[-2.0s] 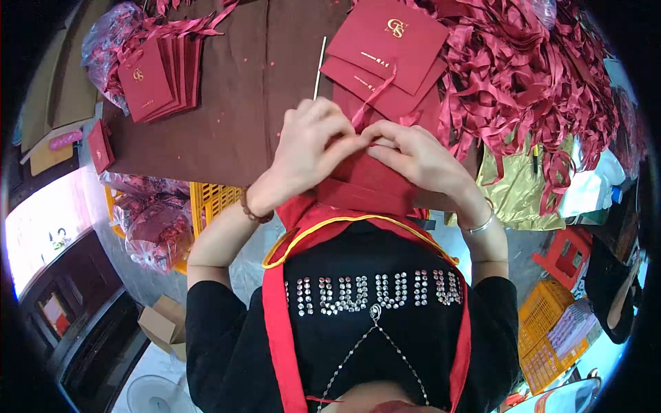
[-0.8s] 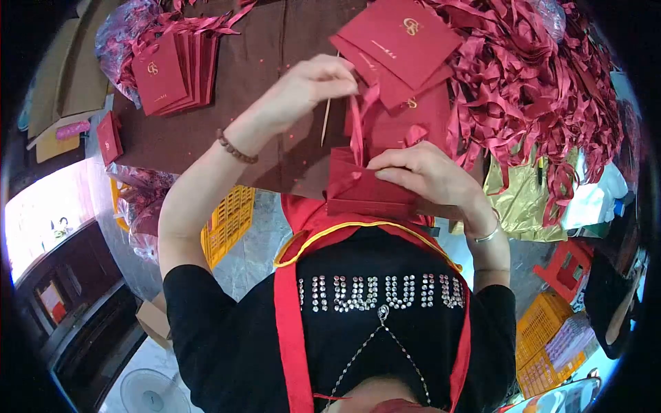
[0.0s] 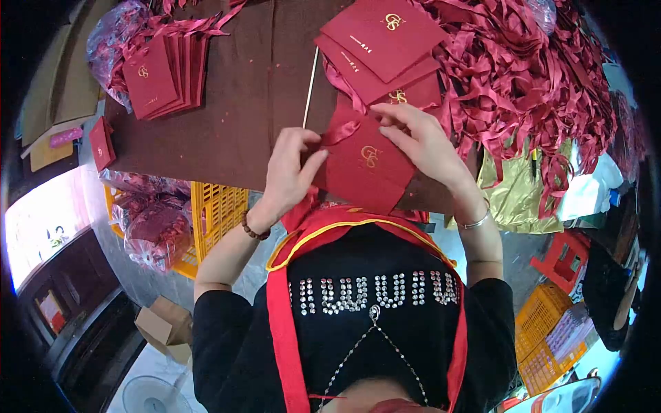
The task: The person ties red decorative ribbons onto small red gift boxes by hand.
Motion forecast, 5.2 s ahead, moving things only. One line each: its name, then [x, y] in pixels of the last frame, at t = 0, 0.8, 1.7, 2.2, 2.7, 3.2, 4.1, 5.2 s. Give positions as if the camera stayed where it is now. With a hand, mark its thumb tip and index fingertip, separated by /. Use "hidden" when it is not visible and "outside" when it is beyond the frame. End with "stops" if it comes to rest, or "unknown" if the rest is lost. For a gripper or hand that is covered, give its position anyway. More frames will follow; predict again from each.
red paper gift bag with gold logo: [366, 165] [354, 166] [357, 172] [367, 177] [365, 172] [367, 171] [373, 175] [380, 177]
red satin ribbon: [341, 132] [349, 158] [268, 126] [353, 155] [330, 141] [323, 144] [326, 143] [319, 148]
left hand: [329, 161]/[320, 140] [344, 202]/[356, 194] [222, 104]/[243, 87] [349, 152]/[361, 134] [368, 167]/[374, 148] [364, 171]/[361, 164] [373, 156]/[376, 129] [370, 169]/[375, 154]
right hand: [383, 132]/[377, 112] [362, 161]/[359, 138] [388, 165]/[394, 137] [396, 164]/[402, 147] [391, 155]/[389, 148] [391, 157]/[387, 150] stops

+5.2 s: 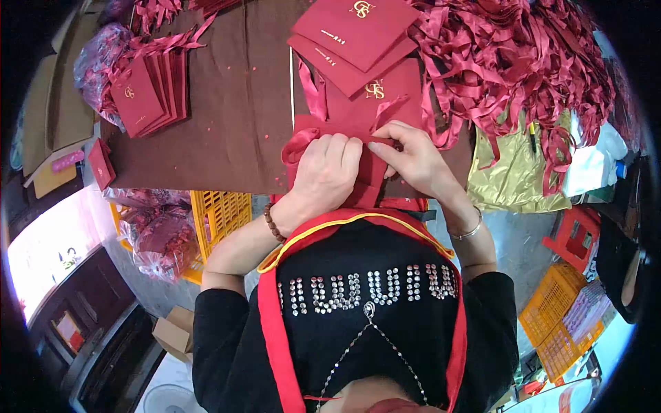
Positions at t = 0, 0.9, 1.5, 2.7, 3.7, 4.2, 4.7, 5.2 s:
red paper gift bag with gold logo: [364, 167] [337, 176] [322, 170] [317, 183] [174, 82] [91, 101] [129, 102] [132, 101]
red satin ribbon: [297, 145] [342, 183] [318, 184] [381, 137] [176, 13] [67, 91] [107, 77] [107, 77]
left hand: [352, 160]/[355, 144] [344, 130]/[338, 127] [353, 149]/[343, 152] [446, 108]/[441, 121] [143, 115]/[131, 102] [80, 131]/[73, 125] [144, 84]/[127, 83] [227, 44]/[227, 35]
right hand: [372, 147]/[371, 142] [366, 165]/[367, 144] [351, 168]/[364, 150] [351, 161]/[352, 152] [367, 80]/[376, 38] [397, 112]/[394, 91] [384, 116]/[378, 100] [416, 94]/[414, 80]

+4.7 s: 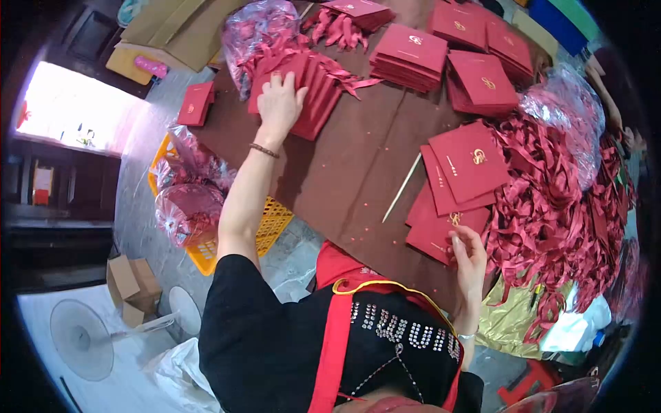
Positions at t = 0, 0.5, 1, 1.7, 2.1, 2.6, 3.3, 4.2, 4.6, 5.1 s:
red paper gift bag with gold logo: [469, 162] [469, 162] [470, 174] [463, 191] [456, 210] [451, 210] [451, 214] [449, 215] [444, 217] [436, 257]
red satin ribbon: hidden hidden hidden hidden hidden [508, 140] [402, 108] [383, 127] [401, 136] [396, 180]
small stack of red paper gift bags: [445, 208] [445, 208] [455, 221] [439, 210] [451, 175] stops
left hand: [303, 87]/[291, 73] [391, 123]/[392, 113] [448, 178]/[441, 135] [438, 190]/[439, 163] [421, 210]/[423, 189] [498, 144]/[502, 145] [391, 92]/[395, 88] [366, 160]/[367, 146] [392, 170]/[392, 167] [420, 234]/[418, 230]
right hand: [455, 241]/[456, 228] [481, 237]/[484, 226] [436, 270]/[450, 254] [500, 208]/[513, 196] [495, 225]/[506, 213] [463, 201]/[479, 189] [467, 205]/[479, 187] [468, 201]/[479, 185] [481, 205]/[479, 194] [452, 239]/[455, 229]

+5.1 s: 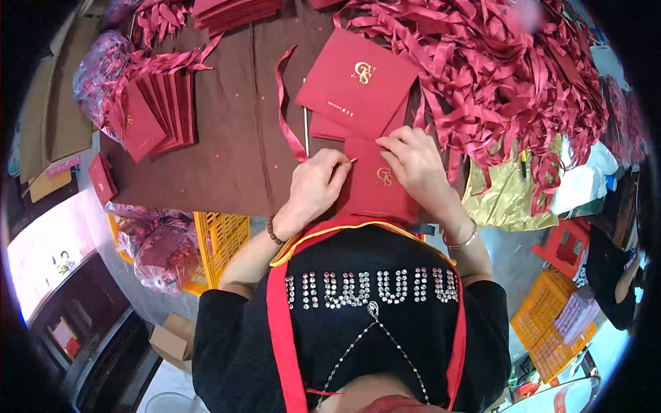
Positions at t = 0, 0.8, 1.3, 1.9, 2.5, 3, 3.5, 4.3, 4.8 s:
red paper gift bag with gold logo: [380, 181] [385, 188] [388, 192] [390, 197] [379, 205] [368, 203] [363, 204] [373, 190] [371, 190]
red satin ribbon: [286, 126] [300, 131] [306, 130] [307, 129] [303, 121] [339, 184] [326, 181] [334, 171] [346, 161]
left hand: [346, 167]/[343, 162] [356, 164]/[353, 161] [371, 165]/[364, 164] [370, 174]/[372, 166] [366, 169]/[362, 161] [366, 164]/[360, 166] [358, 180]/[358, 179] [332, 192]/[341, 140] [334, 165]/[351, 143]
right hand: [386, 154]/[383, 141] [386, 153]/[378, 148] [390, 157]/[380, 151] [389, 168]/[381, 155] [385, 176]/[382, 166] [375, 185]/[377, 173] [376, 192]/[370, 180] [383, 169]/[380, 148] [408, 186]/[407, 159]

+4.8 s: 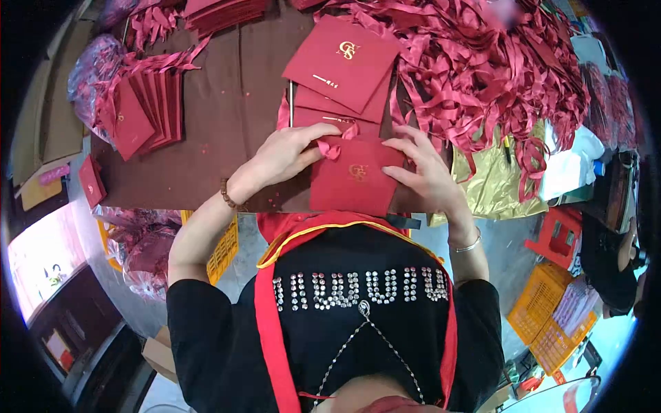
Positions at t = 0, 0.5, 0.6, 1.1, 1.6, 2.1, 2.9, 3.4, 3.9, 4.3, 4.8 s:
red paper gift bag with gold logo: [354, 177] [357, 174] [354, 174] [350, 174] [361, 180] [364, 182] [366, 182] [367, 183] [368, 185] [370, 186] [361, 189]
red satin ribbon: [328, 149] [294, 153] [289, 156] [298, 128] [321, 141] [319, 139] [319, 139] [319, 140] [315, 143] [313, 145] [367, 173]
left hand: [317, 153]/[332, 132] [248, 184]/[262, 145] [222, 191]/[235, 167] [264, 131]/[264, 131] [365, 172]/[367, 162] [374, 162]/[359, 164] [371, 162]/[358, 164] [375, 160]/[361, 164] [375, 161]/[358, 167] [376, 167]/[364, 167] [368, 155]/[366, 149]
right hand: [390, 170]/[388, 144] [389, 166]/[390, 152] [387, 166]/[390, 152] [380, 165]/[383, 152] [380, 164]/[382, 153] [381, 164]/[383, 152] [381, 166]/[382, 153] [382, 166]/[383, 151] [382, 166]/[382, 156] [385, 167]/[387, 155] [380, 175]/[381, 161]

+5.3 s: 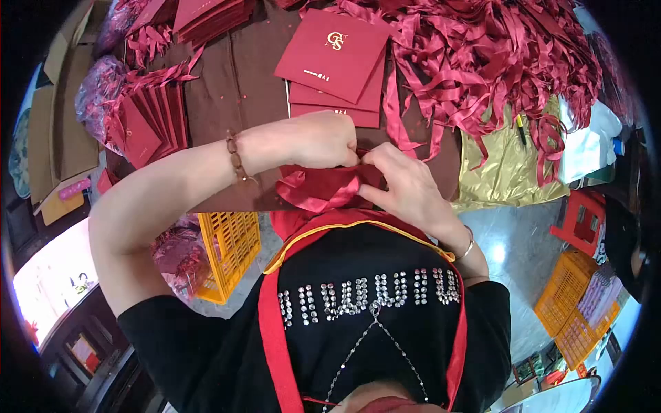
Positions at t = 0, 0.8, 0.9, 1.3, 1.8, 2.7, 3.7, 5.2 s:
red paper gift bag with gold logo: [328, 186] [328, 184] [324, 189] [308, 193] [306, 174] [335, 180] [332, 194] [335, 140]
red satin ribbon: [318, 200] [316, 197] [313, 204] [348, 139] [355, 131] [354, 150] [335, 178] [390, 123]
left hand: [351, 164]/[342, 159] [351, 158]/[342, 157] [347, 168]/[338, 165] [354, 98]/[349, 95] [346, 55]/[347, 41] [322, 156]/[318, 155] [342, 152]/[339, 155] [339, 163]/[351, 151]
right hand: [361, 189]/[367, 162] [366, 173]/[362, 167] [363, 178]/[357, 172] [351, 189]/[346, 183] [347, 162]/[346, 160] [364, 161]/[368, 145] [340, 171]/[339, 162] [401, 147]/[372, 121]

